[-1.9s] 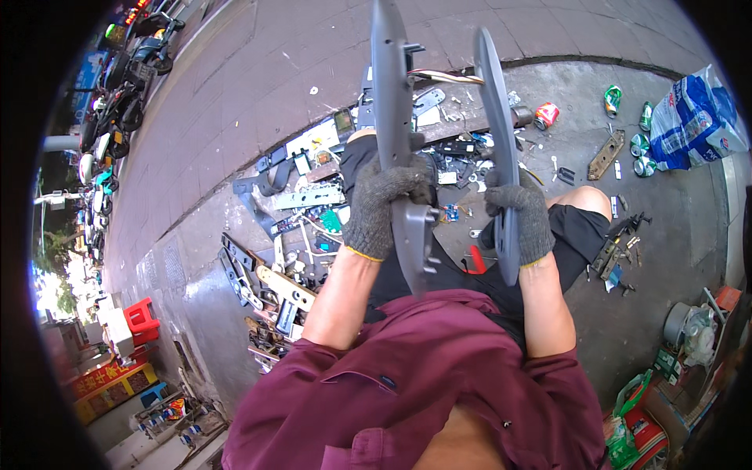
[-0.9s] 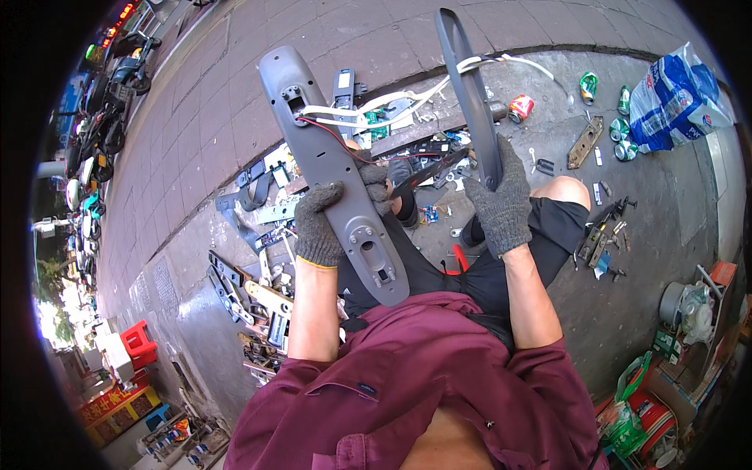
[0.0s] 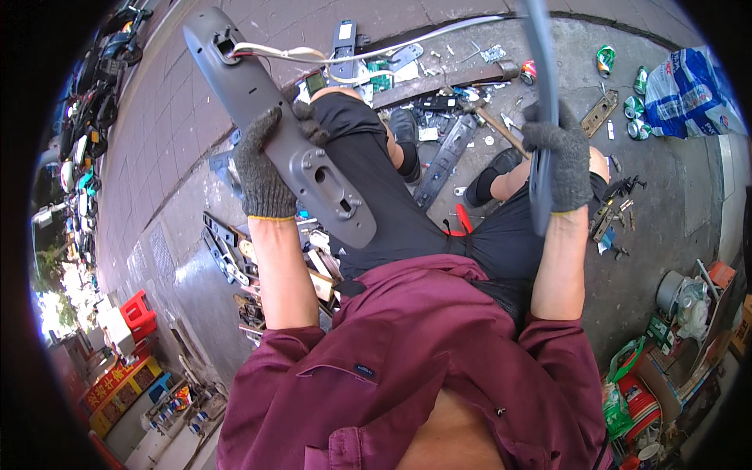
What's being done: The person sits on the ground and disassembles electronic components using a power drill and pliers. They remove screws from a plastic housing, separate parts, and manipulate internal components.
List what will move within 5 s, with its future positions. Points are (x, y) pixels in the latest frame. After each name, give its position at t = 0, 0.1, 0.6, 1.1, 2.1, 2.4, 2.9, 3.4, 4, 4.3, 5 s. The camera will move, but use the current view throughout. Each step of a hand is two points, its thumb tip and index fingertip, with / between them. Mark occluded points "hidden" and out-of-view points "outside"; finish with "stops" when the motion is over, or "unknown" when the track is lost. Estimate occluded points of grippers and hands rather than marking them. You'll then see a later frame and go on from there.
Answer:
grey lock housing with white cables: (277, 132) (277, 127) (286, 91) (365, 69) (409, 117) (429, 113) (433, 110) (445, 101) (446, 113) (448, 109) (438, 109)
thin grey oblong backing plate: (544, 106) (559, 108) (493, 109) (509, 88) hidden hidden hidden hidden hidden hidden hidden
left hand: (271, 117)/(292, 96) (266, 113)/(288, 93) (285, 77)/(306, 57) (372, 74)/(403, 60) (411, 96)/(436, 78) (425, 97)/(459, 74) (420, 90)/(441, 73) (422, 61)/(445, 41) (423, 50)/(437, 49) (430, 52)/(444, 56) (402, 28)/(432, 35)
right hand: (535, 124)/(533, 102) (540, 127)/(533, 110) (494, 179)/(492, 134) (490, 120)/(524, 86) (479, 110)/(477, 86) (570, 128)/(551, 76) (562, 181)/(565, 173) (503, 260)/(507, 261) (507, 278)/(510, 274) (509, 275)/(512, 270) (529, 251)/(529, 240)

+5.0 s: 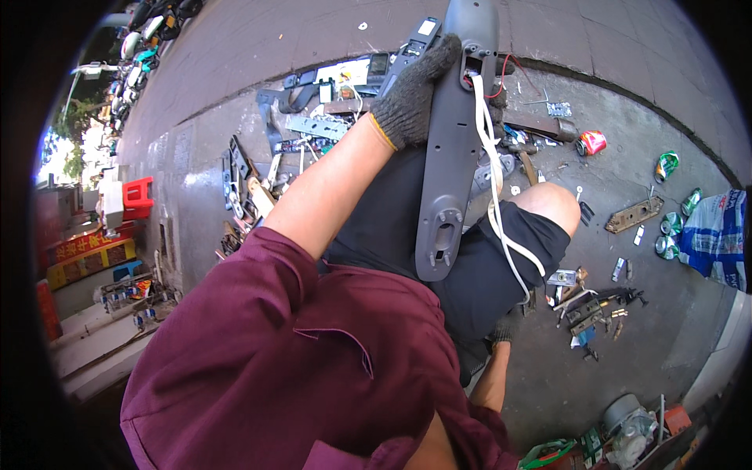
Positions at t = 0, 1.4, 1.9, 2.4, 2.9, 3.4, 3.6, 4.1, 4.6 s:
grey lock housing with white cables: (454, 135) (414, 117) (423, 116) (424, 120) (435, 120) (452, 127) (452, 126) (451, 135) (447, 136)
worn cordless power drill: hidden (603, 212) (605, 206) (610, 196) (615, 196) (646, 195) (638, 193) (588, 248) (549, 265)
left hand: (445, 42)/(482, 60) (435, 71)/(472, 64) (450, 69)/(477, 67) (447, 64)/(480, 69) (435, 28)/(486, 53) (465, 39)/(506, 61) (465, 37)/(506, 61) (458, 37)/(498, 53) (452, 39)/(496, 60)
right hand: (502, 309)/(508, 298) (598, 262)/(603, 236) (605, 244)/(611, 218) (596, 236)/(605, 208) (594, 236)/(609, 203) (599, 250)/(611, 215) (592, 234)/(609, 205) (552, 277)/(576, 248) (540, 285)/(566, 259)

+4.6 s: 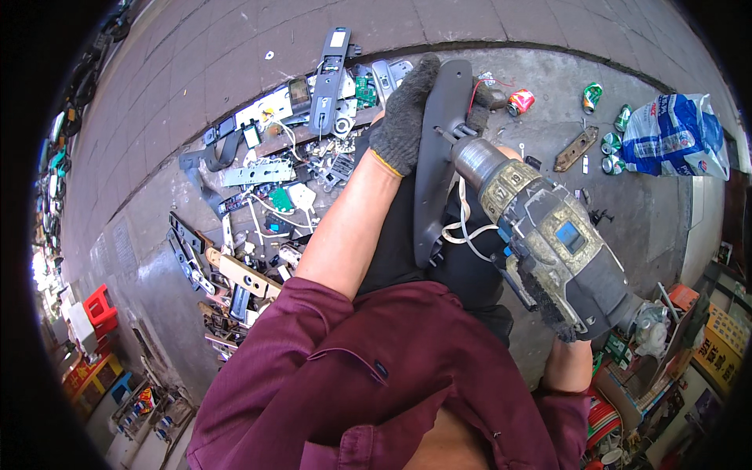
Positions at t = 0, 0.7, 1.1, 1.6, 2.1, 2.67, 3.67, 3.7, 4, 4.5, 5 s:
grey lock housing with white cables: (436, 160) (430, 161) (424, 158) (427, 160) (426, 159) (429, 158) (420, 167) (418, 167) (415, 167) stops
worn cordless power drill: (546, 235) (585, 211) (594, 221) (562, 236) (556, 239) (574, 225) hidden hidden hidden hidden hidden
left hand: (418, 64)/(461, 77) (407, 55)/(463, 72) (412, 55)/(451, 81) (400, 52)/(462, 79) (404, 50)/(475, 80) (415, 51)/(467, 78) (373, 57)/(443, 72) (371, 58)/(443, 72) (358, 58)/(451, 72) (412, 131)/(424, 107) (389, 135)/(401, 111)
right hand: (547, 253)/(556, 225) (572, 246)/(582, 216) (581, 259)/(592, 229) (562, 260)/(574, 230) (552, 252)/(562, 221) (564, 265)/(574, 234) unknown

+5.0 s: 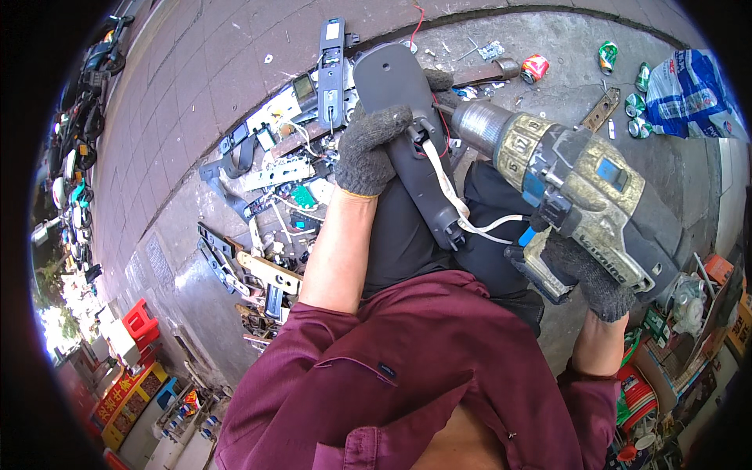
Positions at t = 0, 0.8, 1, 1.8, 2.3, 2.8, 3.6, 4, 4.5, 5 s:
grey lock housing with white cables: (411, 150) (392, 148) (391, 150) (401, 160) (386, 161) (352, 164) (362, 165) (378, 154) (380, 162) (386, 172)
worn cordless power drill: hidden hidden hidden (562, 176) (551, 222) (525, 239) (509, 269) (527, 254) (521, 241) (557, 257)
left hand: (382, 123)/(392, 95) (379, 130)/(381, 97) (374, 127)/(381, 102) (386, 127)/(414, 67) (329, 118)/(389, 53) (270, 131)/(316, 53) (305, 126)/(347, 70) (334, 110)/(376, 67) (331, 102)/(381, 64) (397, 193)/(438, 155)

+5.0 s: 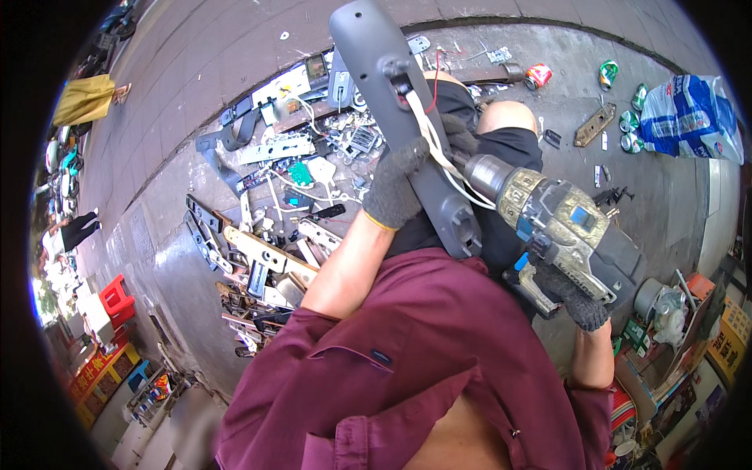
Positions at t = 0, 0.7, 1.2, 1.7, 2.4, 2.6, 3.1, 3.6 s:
grey lock housing with white cables: (411, 129) (434, 128) (434, 125) (448, 125) (456, 138) (455, 137) (453, 139) (465, 138)
worn cordless power drill: (557, 230) (542, 234) (539, 241) (548, 239) (555, 258) (541, 280) (531, 277) (524, 285)
left hand: (423, 145)/(457, 124) (384, 104)/(445, 98) (392, 99)/(442, 99) (400, 102)/(454, 100) (430, 137)/(477, 143) (419, 121)/(483, 137) (423, 125)/(476, 139) (436, 126)/(482, 141)
right hand: (546, 269)/(553, 234) (535, 268)/(539, 232) (554, 290)/(551, 253) (553, 289)/(545, 256) (541, 295)/(549, 260) (545, 304)/(551, 271) (539, 307)/(539, 273) (525, 305)/(519, 272)

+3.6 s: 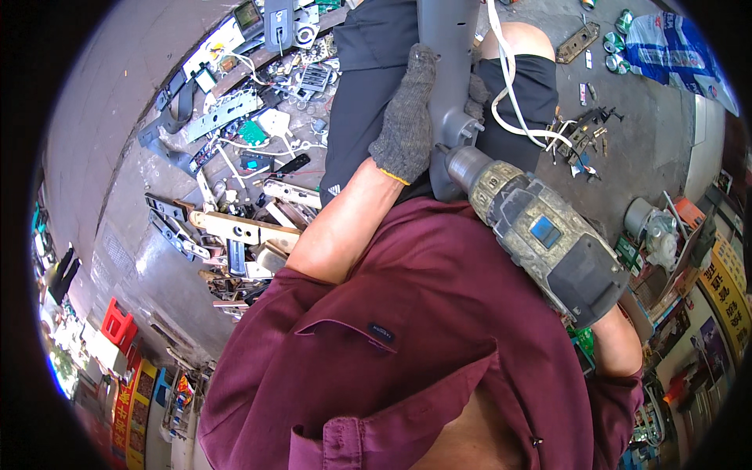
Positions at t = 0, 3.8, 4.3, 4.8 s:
grey lock housing with white cables: (450, 59) (411, 64) stops
left hand: (410, 47)/(471, 61) (378, 85)/(445, 78) (384, 83)/(434, 77) (394, 87)/(443, 86)

